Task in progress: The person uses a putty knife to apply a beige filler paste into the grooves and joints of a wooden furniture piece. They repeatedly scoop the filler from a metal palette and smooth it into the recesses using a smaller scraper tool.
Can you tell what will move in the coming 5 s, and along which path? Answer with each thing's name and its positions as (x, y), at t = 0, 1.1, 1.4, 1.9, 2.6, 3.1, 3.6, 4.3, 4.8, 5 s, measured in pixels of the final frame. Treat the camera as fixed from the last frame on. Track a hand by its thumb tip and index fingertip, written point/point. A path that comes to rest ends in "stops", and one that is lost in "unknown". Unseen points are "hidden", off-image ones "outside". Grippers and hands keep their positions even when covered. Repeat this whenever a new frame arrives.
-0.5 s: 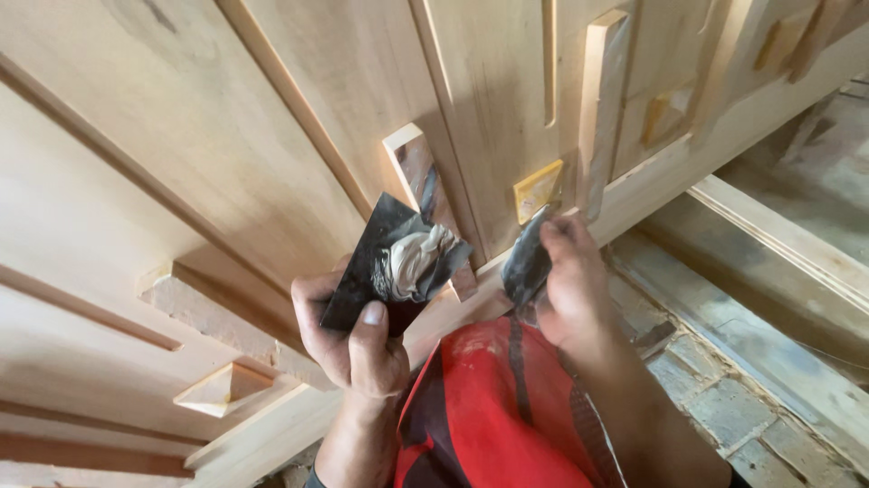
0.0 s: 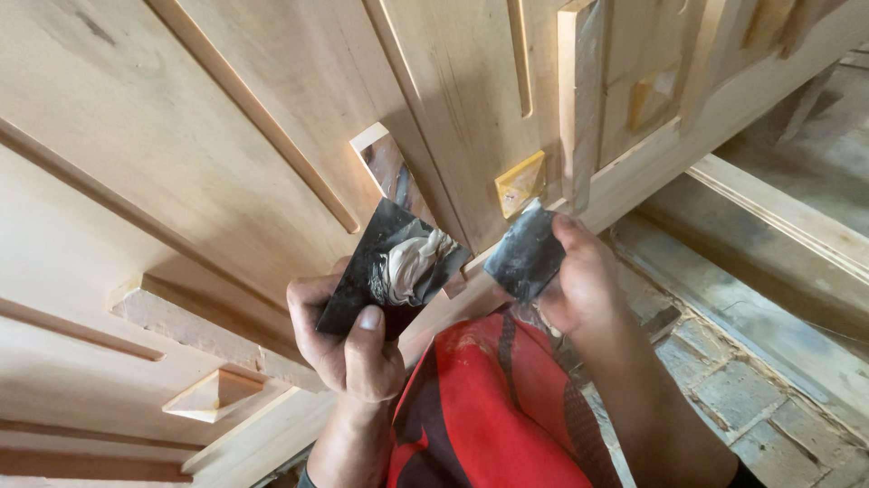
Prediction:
dark metal palette with beige filler: (392, 270) (403, 270) (398, 272) (398, 272) (404, 287) (391, 321) (421, 343) (502, 373) (515, 415) (520, 432)
small metal scraper: (525, 253) (530, 254) (519, 243) (522, 241) (521, 250) (557, 185) (571, 267) (644, 264) (579, 438) (605, 436)
left hand: (370, 311)/(349, 293) (380, 310)/(364, 292) (379, 312)/(360, 292) (378, 319)/(359, 296) (381, 330)/(366, 302) (370, 368)/(348, 339) (402, 388)/(378, 359) (494, 400)/(476, 390) (503, 435)/(481, 425) (503, 450)/(477, 441)
right hand: (561, 216)/(532, 217) (574, 221)/(539, 217) (564, 206)/(537, 201) (569, 208)/(534, 198) (559, 214)/(534, 202) (523, 229)/(522, 197) (578, 276)/(565, 256) (659, 274)/(628, 255) (605, 451)/(568, 427) (609, 459)/(579, 431)

